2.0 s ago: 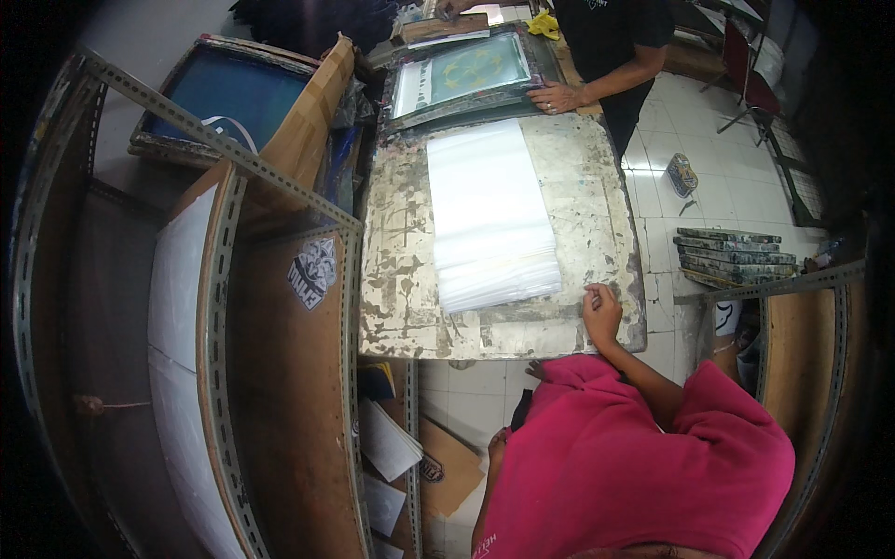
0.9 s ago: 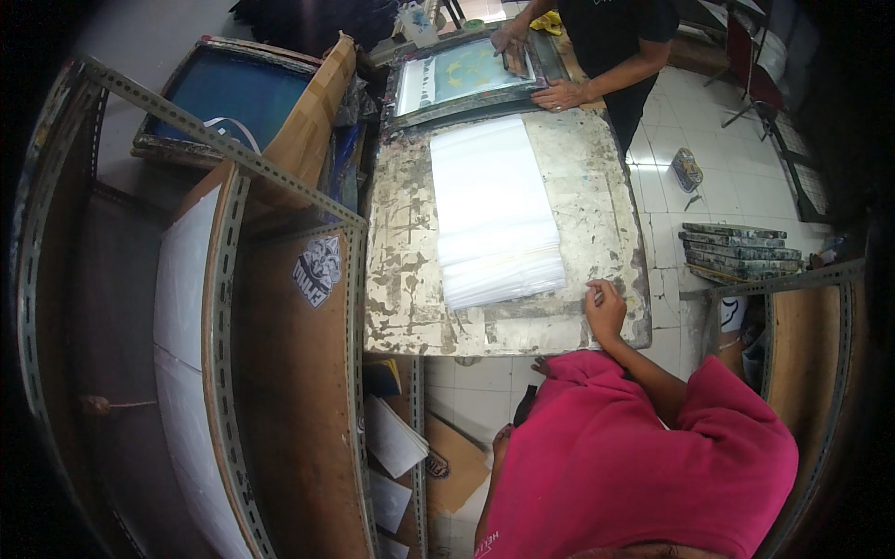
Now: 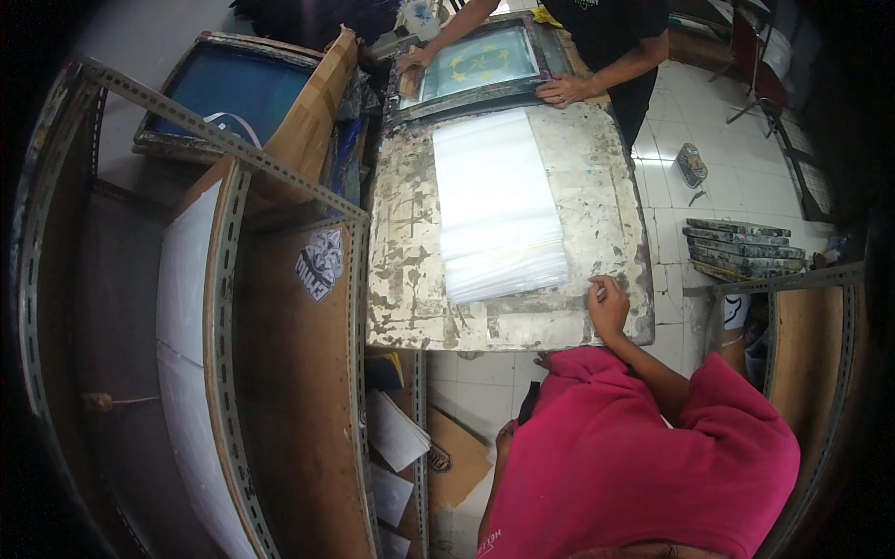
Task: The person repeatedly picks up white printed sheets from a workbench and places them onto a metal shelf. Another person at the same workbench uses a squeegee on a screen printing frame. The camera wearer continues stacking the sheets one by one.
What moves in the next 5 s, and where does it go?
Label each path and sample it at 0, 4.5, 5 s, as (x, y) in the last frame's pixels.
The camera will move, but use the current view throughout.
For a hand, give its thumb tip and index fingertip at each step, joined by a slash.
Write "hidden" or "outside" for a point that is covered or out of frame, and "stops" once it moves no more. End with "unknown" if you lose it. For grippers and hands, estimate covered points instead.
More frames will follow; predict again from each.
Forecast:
translucent white plastic bag sheet with star-ball print: hidden (571, 153) (590, 166)
right hand: (596, 285)/(594, 279) (589, 146)/(583, 144) (689, 61)/(637, 43)

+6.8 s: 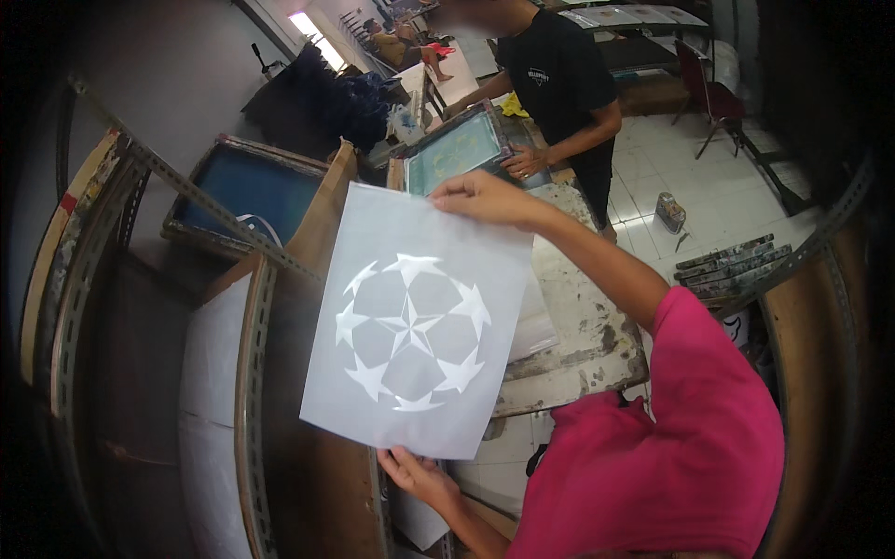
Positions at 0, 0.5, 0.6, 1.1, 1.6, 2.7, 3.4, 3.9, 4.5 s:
translucent white plastic bag sheet with star-ball print: (411, 328) (399, 359) (399, 358) (386, 389) (340, 423) outside (288, 546) outside outside
left hand: (394, 448)/(382, 436) (385, 472)/(372, 460) (383, 475)/(370, 465) (347, 498)/(328, 485) (303, 519)/(296, 515) outside outside outside outside
right hand: (438, 203)/(433, 204) (427, 245)/(421, 244) (423, 245)/(419, 246) (405, 248)/(388, 257) (337, 316)/(333, 326) (373, 545)/(352, 536) (317, 530)/(308, 513) (378, 543)/(365, 540) (390, 534)/(377, 534)

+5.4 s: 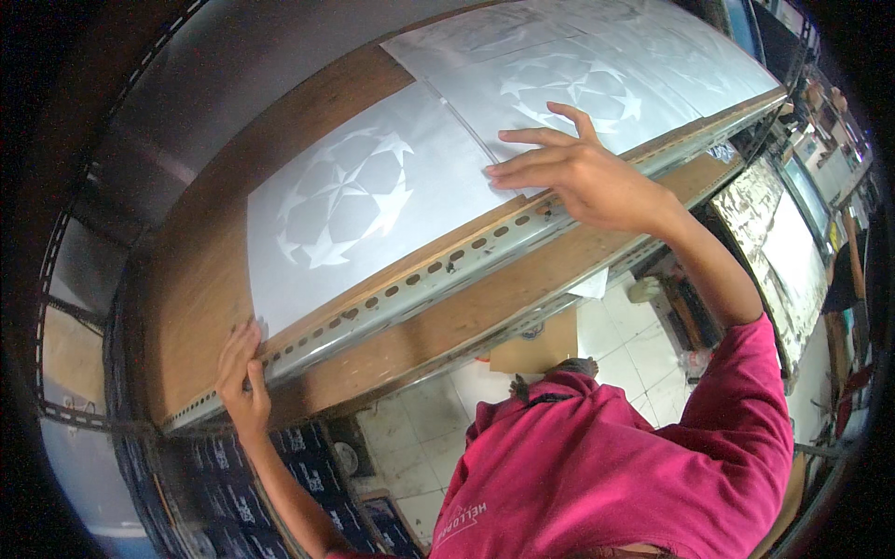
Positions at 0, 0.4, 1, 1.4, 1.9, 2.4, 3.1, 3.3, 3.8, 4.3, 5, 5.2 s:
translucent white plastic bag sheet with star-ball print: (350, 193) (347, 198) (356, 204) (342, 216) (344, 207) (354, 195) (346, 200) (354, 196) stops
left hand: (252, 353)/(258, 332) (248, 355)/(258, 338) (244, 357)/(253, 334) (232, 367)/(237, 340) (242, 360)/(247, 332) (251, 346)/(262, 325) (248, 349)/(257, 328) (248, 348)/(257, 327) (248, 350)/(256, 328) (247, 354)/(252, 329) (502, 413)/(497, 407) (499, 414)/(497, 409)
right hand: (567, 181)/(507, 181) (571, 184)/(511, 185) (587, 141)/(539, 137) (694, 185)/(684, 153) (656, 192)/(652, 160) (551, 217)/(535, 190) (553, 209)/(535, 184) (560, 206)/(543, 182) (546, 212)/(528, 193) (546, 210)/(527, 186) (614, 357)/(615, 357) (619, 350)/(612, 355)

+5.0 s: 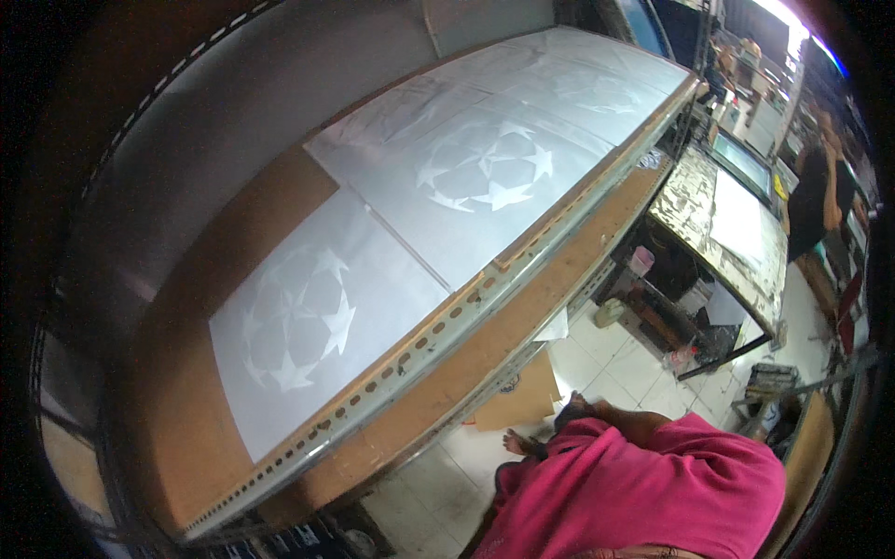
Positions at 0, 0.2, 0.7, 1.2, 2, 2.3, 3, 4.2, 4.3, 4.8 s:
left hand: (492, 473)/(486, 469) (489, 475)/(486, 471) (454, 451)/(451, 449) (609, 419)/(606, 425) (587, 434)/(578, 439) (570, 432)/(563, 437) (549, 432)/(544, 438) (539, 417)/(534, 424) (541, 412)/(535, 420) (568, 376)/(561, 386)
right hand: (583, 390)/(585, 389) (586, 382)/(582, 389) (602, 404)/(598, 406) (676, 434)/(670, 436) (648, 398)/(640, 399) (638, 397)/(631, 396) (635, 409)/(630, 407) (638, 421)/(633, 418) (648, 418)/(643, 415) (731, 415)/(728, 413)

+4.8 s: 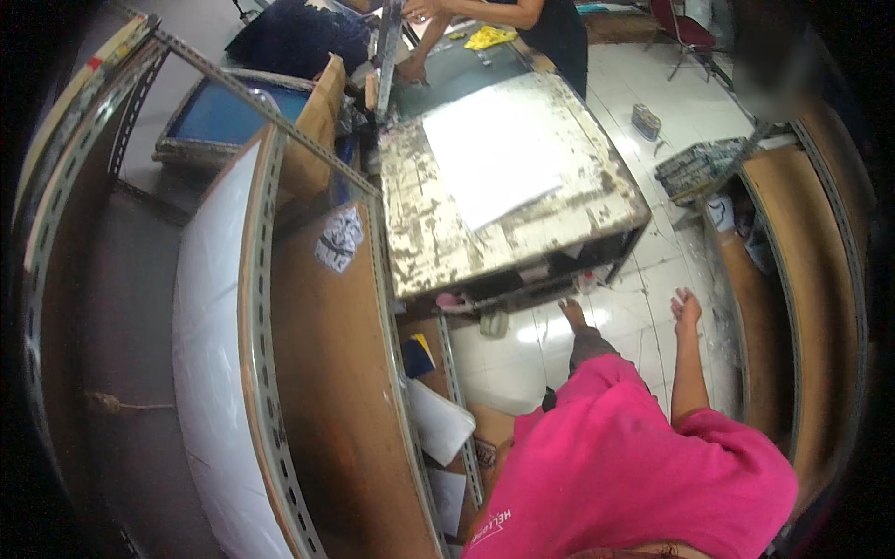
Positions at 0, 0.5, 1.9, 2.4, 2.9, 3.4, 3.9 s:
left hand: (510, 429)/(516, 432) (434, 327)/(451, 314) (462, 327)/(469, 348) (466, 332)/(470, 350) (471, 335)/(475, 351) (486, 341)/(490, 352) (483, 346)/(485, 356)
right hand: (687, 291)/(683, 286) (635, 184)/(633, 191) (644, 189)/(645, 205) stops

